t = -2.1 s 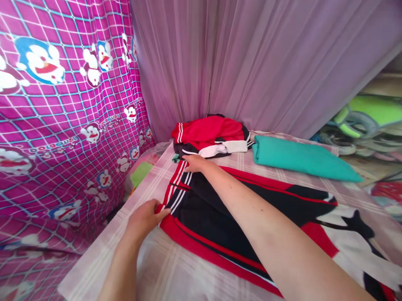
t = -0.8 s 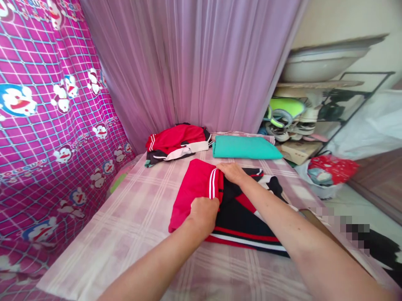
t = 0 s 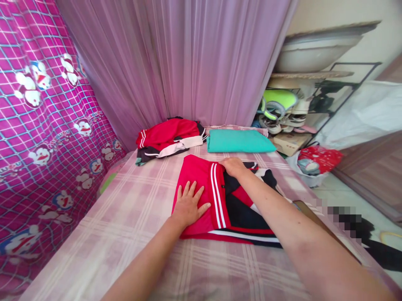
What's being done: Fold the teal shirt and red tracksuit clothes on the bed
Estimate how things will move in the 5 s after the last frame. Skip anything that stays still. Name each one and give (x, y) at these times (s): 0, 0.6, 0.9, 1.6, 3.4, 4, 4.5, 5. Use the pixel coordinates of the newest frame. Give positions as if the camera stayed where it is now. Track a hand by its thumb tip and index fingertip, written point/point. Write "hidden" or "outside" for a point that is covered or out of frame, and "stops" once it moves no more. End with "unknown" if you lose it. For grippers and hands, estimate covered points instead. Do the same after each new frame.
red, black and white tracksuit jacket: (221, 199) (229, 200) (228, 199) (221, 203) hidden (204, 196) stops
left hand: (209, 204)/(203, 186) (199, 190)/(199, 185) (196, 166)/(196, 159) (193, 161)/(192, 159) unknown

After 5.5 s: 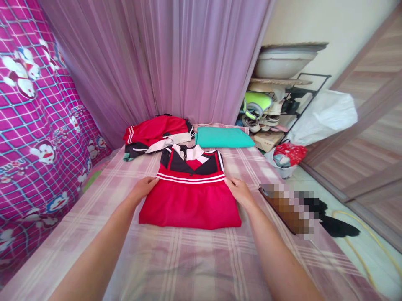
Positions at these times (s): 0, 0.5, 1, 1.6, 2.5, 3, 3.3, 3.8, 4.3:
left hand: (159, 177)/(159, 183) (164, 177)/(163, 172) (181, 188)/(178, 176) (173, 185)/(174, 177) (151, 199)/(153, 199) (188, 202)/(189, 188) (179, 202)/(179, 186) (169, 207)/(170, 206) (153, 227)/(158, 211)
right hand: (226, 177)/(223, 184) (225, 177)/(225, 171) (207, 188)/(209, 177) (219, 195)/(215, 184) (233, 201)/(228, 200) (201, 207)/(197, 193) (219, 208)/(215, 194) (223, 217)/(217, 205) (235, 219)/(228, 208)

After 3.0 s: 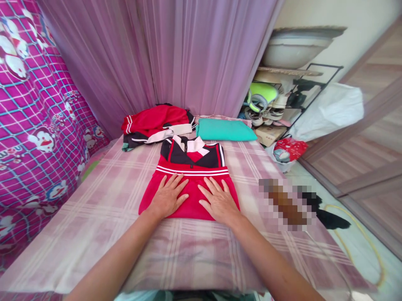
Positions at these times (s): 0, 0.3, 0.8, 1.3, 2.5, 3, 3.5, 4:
left hand: (188, 194)/(190, 181) (179, 193)/(180, 178) (170, 199)/(170, 198) (153, 218)/(158, 202) unknown
right hand: (201, 199)/(198, 185) (219, 201)/(215, 186) (223, 209)/(217, 198) (235, 211)/(228, 201) (219, 159)/(224, 153) (188, 163)/(190, 156) (208, 165)/(212, 160) (215, 171)/(214, 166)

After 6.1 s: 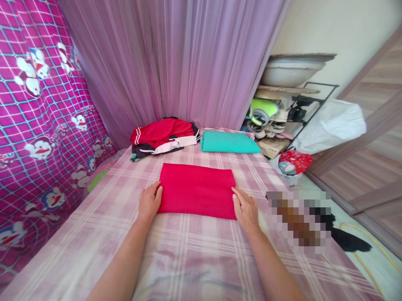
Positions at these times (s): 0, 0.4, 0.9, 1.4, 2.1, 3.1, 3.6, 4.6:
red, black and white tracksuit jacket: (197, 191) (197, 191) (197, 191) (198, 189) (196, 188) (228, 127) (228, 138) (228, 138)
left hand: (160, 187)/(161, 182) (160, 186)/(158, 181) (158, 189)/(157, 190) (160, 190)/(156, 192) (162, 187)/(159, 189) (207, 129)/(203, 128) (197, 152)/(195, 150) (152, 138)/(151, 140)
right hand: (235, 194)/(230, 188) (237, 195)/(238, 190) (235, 195)/(237, 196) (233, 195)/(234, 199) (230, 195)/(231, 194) (253, 127)/(256, 127) (224, 151)/(225, 146) (221, 162)/(221, 160)

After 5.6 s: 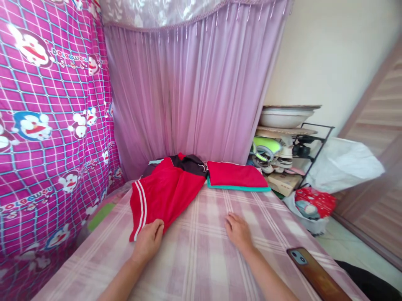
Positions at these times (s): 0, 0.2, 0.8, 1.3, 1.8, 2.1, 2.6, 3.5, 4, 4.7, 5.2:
red tracksuit jacket with black zipper: (168, 191) (163, 196) (163, 201) (163, 204) (176, 214) (186, 232) (186, 235) (186, 239) (180, 242) (183, 239) (210, 223)
left hand: (162, 226)/(163, 230) (152, 239)/(152, 244) (154, 212)/(154, 207) (156, 215)/(154, 224) (165, 251)/(163, 250) (176, 255)/(170, 252) (166, 245)/(154, 252) (148, 213)/(149, 204) (153, 209)/(146, 210) (150, 205)/(148, 204) (176, 191)/(179, 184)
right hand: (228, 222)/(224, 218) (225, 225)/(220, 222) (209, 204)/(204, 194) (205, 195)/(201, 187) (238, 224)/(235, 224) (269, 275)/(269, 275) (211, 198)/(211, 191) (216, 200)/(216, 201) (203, 220)/(199, 218) (221, 206)/(221, 205) (255, 197)/(255, 194)

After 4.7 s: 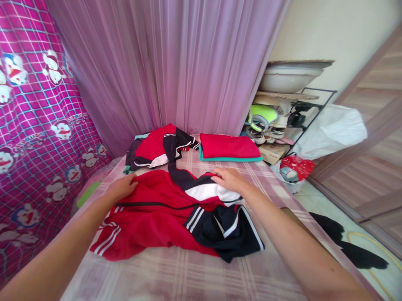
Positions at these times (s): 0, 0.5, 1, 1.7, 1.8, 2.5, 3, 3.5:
red tracksuit jacket with black zipper: (176, 211) (202, 194) (191, 199) (193, 194) (193, 192) (193, 197) (195, 201) (187, 209)
left hand: (137, 181)/(136, 181) (166, 166)/(168, 158) (165, 190)/(157, 198) (162, 190)/(160, 192) (161, 190)/(159, 185) (163, 198)/(163, 194) (157, 229)/(153, 224) (152, 224)/(142, 231)
right hand: (214, 178)/(214, 177) (247, 167)/(247, 164) (202, 157)/(204, 153) (230, 128)/(229, 129) (224, 124)/(225, 119) (249, 217)/(243, 214) (256, 233)/(261, 237) (249, 211)/(256, 219)

